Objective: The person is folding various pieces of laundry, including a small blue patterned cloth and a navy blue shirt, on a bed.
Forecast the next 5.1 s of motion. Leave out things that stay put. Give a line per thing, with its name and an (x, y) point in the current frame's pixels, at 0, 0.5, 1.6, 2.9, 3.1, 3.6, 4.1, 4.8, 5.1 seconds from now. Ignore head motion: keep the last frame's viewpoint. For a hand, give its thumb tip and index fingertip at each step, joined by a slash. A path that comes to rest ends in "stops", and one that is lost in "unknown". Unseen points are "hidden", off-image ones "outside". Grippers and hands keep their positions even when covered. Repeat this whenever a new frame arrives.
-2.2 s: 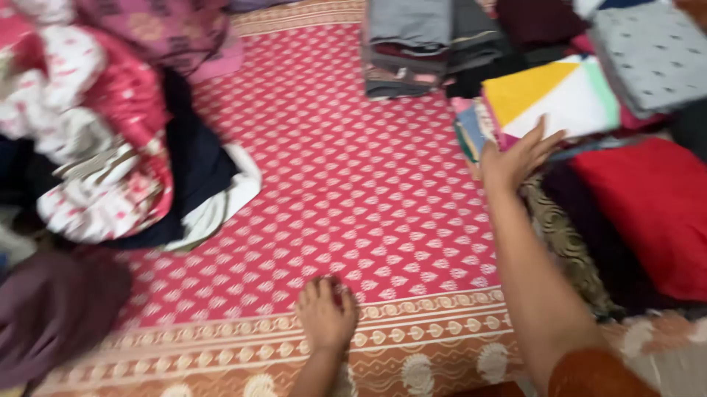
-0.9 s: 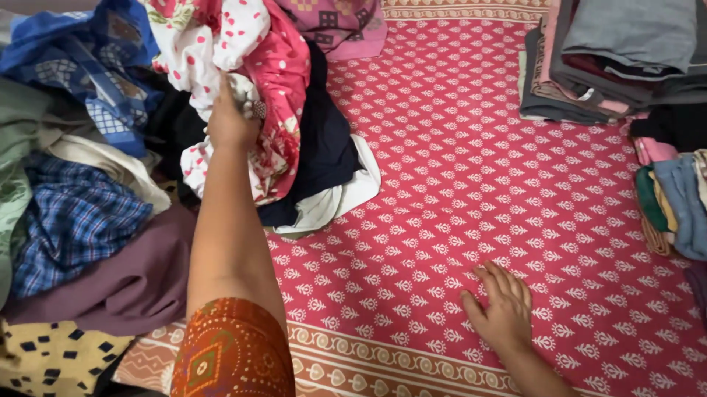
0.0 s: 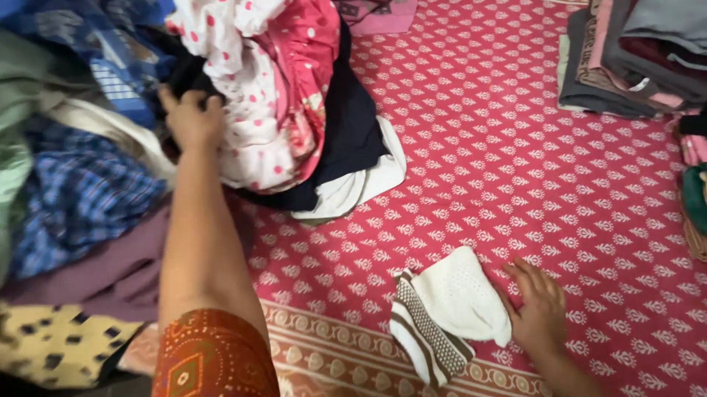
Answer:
brown and white striped cap: (425, 336) (425, 336) (425, 336) (425, 336) (425, 336) (425, 336) (388, 318) outside outside
black cap: (190, 79) (194, 82) outside outside outside (659, 380) outside outside outside
left hand: (217, 102)/(204, 97) (214, 106)/(182, 86) (435, 378)/(394, 340) outside/(509, 355) outside/(486, 342) (450, 392)/(420, 355) (382, 316)/(342, 307) (446, 382)/(425, 340) outside/(464, 368)
right hand: (494, 290)/(507, 265) (496, 285)/(507, 263) (532, 377)/(526, 353) (525, 353)/(524, 335) (540, 347)/(540, 333) (703, 382)/outside (607, 374)/(654, 341) outside (531, 396)/(510, 368)

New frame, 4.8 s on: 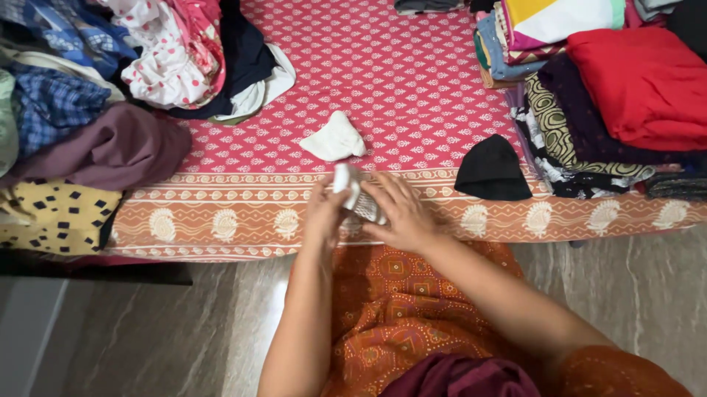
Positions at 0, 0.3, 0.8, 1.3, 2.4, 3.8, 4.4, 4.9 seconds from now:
brown and white striped cap: (358, 196) (370, 182) (377, 201) (359, 191) (462, 164) (493, 157) (479, 161) (481, 166)
white knitted cap: (334, 139) (334, 139) (334, 139) (334, 139) (334, 139) (334, 139) (334, 139) (315, 139)
left hand: (345, 190)/(333, 177) (360, 196)/(344, 165) (348, 181)/(355, 181) (339, 168)/(361, 167) (446, 141)/(453, 142) (480, 156)/(482, 146) (436, 148)/(435, 141) (315, 173)/(297, 150)
right hand: (368, 222)/(368, 182) (389, 176)/(381, 171) (415, 167)/(404, 166) (365, 220)/(362, 191) (463, 197)/(472, 171) (466, 185)/(478, 165) (453, 179)/(463, 154) (456, 198)/(456, 180)

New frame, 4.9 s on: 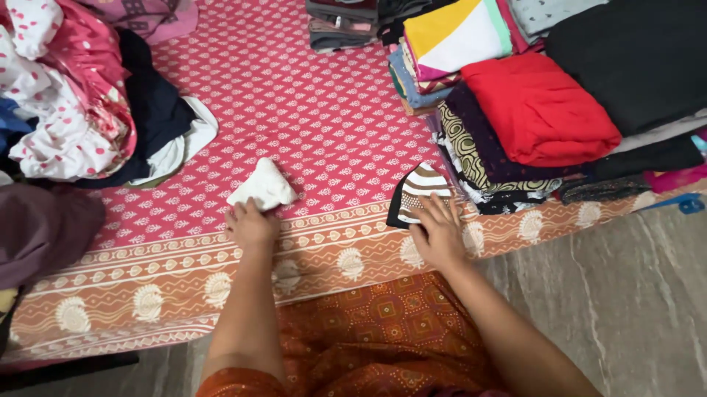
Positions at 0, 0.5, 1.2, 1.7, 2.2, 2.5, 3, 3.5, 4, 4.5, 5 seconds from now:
white knitted cap: (263, 187) (277, 198) (304, 236) (358, 253) (391, 228) (432, 183) (431, 188) (428, 172) (436, 191) stops
left hand: (271, 218)/(248, 198) (277, 223)/(276, 212) (300, 255)/(293, 247) (355, 245)/(357, 234) (381, 209)/(379, 209) (425, 178)/(418, 172) (417, 190)/(387, 187) (428, 186)/(405, 191) (388, 216)/(369, 200) (244, 223)/(216, 209) (119, 165)/(84, 163)
right hand: (411, 225)/(409, 208) (399, 260)/(393, 250) (327, 219)/(313, 205) (361, 215)/(354, 217) (401, 227)/(397, 220) (443, 177)/(443, 178) (442, 188)/(457, 175) (432, 179)/(436, 154) (413, 189)/(424, 162) (308, 221)/(316, 191) (304, 206)/(314, 174)

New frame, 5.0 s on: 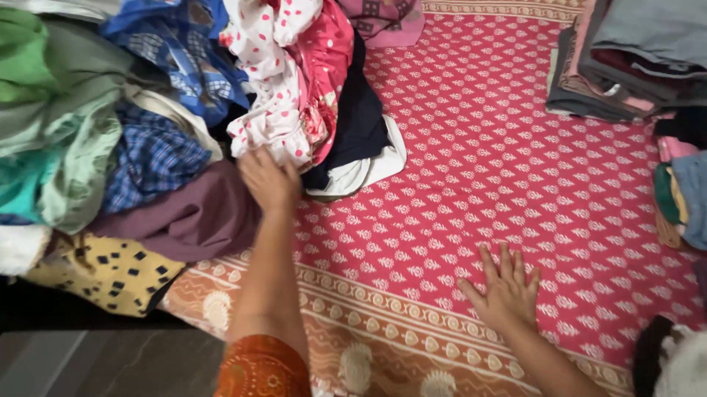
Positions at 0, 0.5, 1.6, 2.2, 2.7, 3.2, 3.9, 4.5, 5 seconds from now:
blue floral checked cloth: (182, 55) (173, 67) (469, 348) outside outside (597, 341) outside (436, 245) (435, 242)
left hand: (286, 157)/(258, 145) (235, 116)/(209, 101) (397, 355)/(393, 335) outside outside (110, 245)/(161, 256) outside (341, 246)/(323, 237) (354, 305)/(344, 299)
right hand: (460, 278)/(484, 243) (467, 268)/(493, 235) (574, 341)/(577, 319) outside outside unknown

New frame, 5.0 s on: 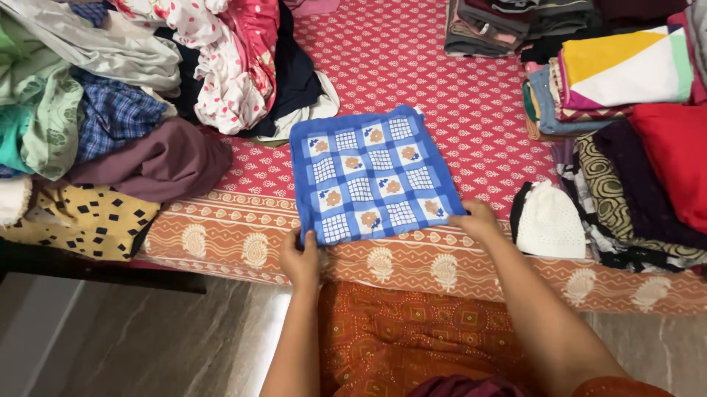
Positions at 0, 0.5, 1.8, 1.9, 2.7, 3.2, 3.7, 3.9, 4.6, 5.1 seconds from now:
blue floral checked cloth: (373, 179) (385, 160) (423, 238) (408, 232) (442, 278) (479, 278) (425, 237) (404, 200) (416, 232) (427, 239)
left hand: (312, 232)/(304, 232) (267, 166)/(262, 169) (234, 160)/(231, 162) (269, 156)/(262, 170) (461, 251)/(440, 212) (426, 190)/(412, 177) (383, 218)/(383, 170) (360, 255)/(358, 226) (340, 252)/(329, 222) (436, 249)/(430, 219)
right hand: (450, 213)/(453, 210) (508, 129)/(512, 125) (636, 136)/(640, 128) (565, 131)/(572, 128) (478, 254)/(485, 242) (594, 248)/(573, 233) (486, 240)/(399, 204) (511, 228)/(420, 176) (494, 240)/(492, 202) (508, 240)/(498, 195)

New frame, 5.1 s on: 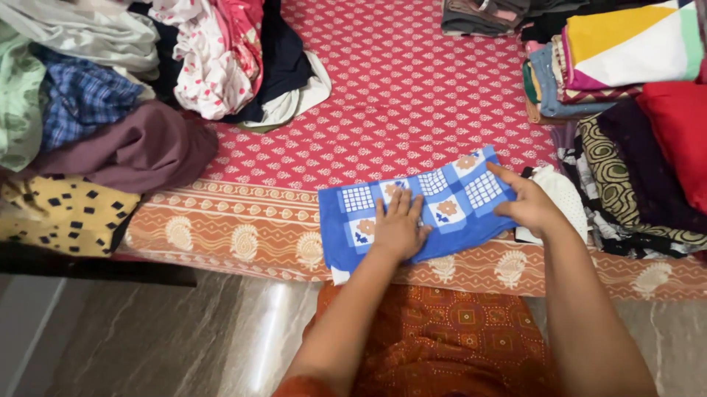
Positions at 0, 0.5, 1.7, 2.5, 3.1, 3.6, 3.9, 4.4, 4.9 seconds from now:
blue floral checked cloth: (414, 212) (377, 217) (370, 220) (413, 219) (403, 225) (370, 229) (366, 226) (369, 225) (374, 225)
left hand: (423, 222)/(418, 192) (358, 198)/(359, 198) (329, 213)/(323, 218) (335, 231)/(311, 233) (324, 241)/(304, 222) (323, 227)/(309, 221) stops
right hand: (495, 211)/(486, 167) (392, 222)/(378, 172) (385, 208)/(402, 176) (492, 214)/(487, 209) (481, 225)/(480, 215) (390, 260)/(377, 221) (386, 228)/(386, 201) (365, 213)/(373, 184) (417, 228)/(431, 204)

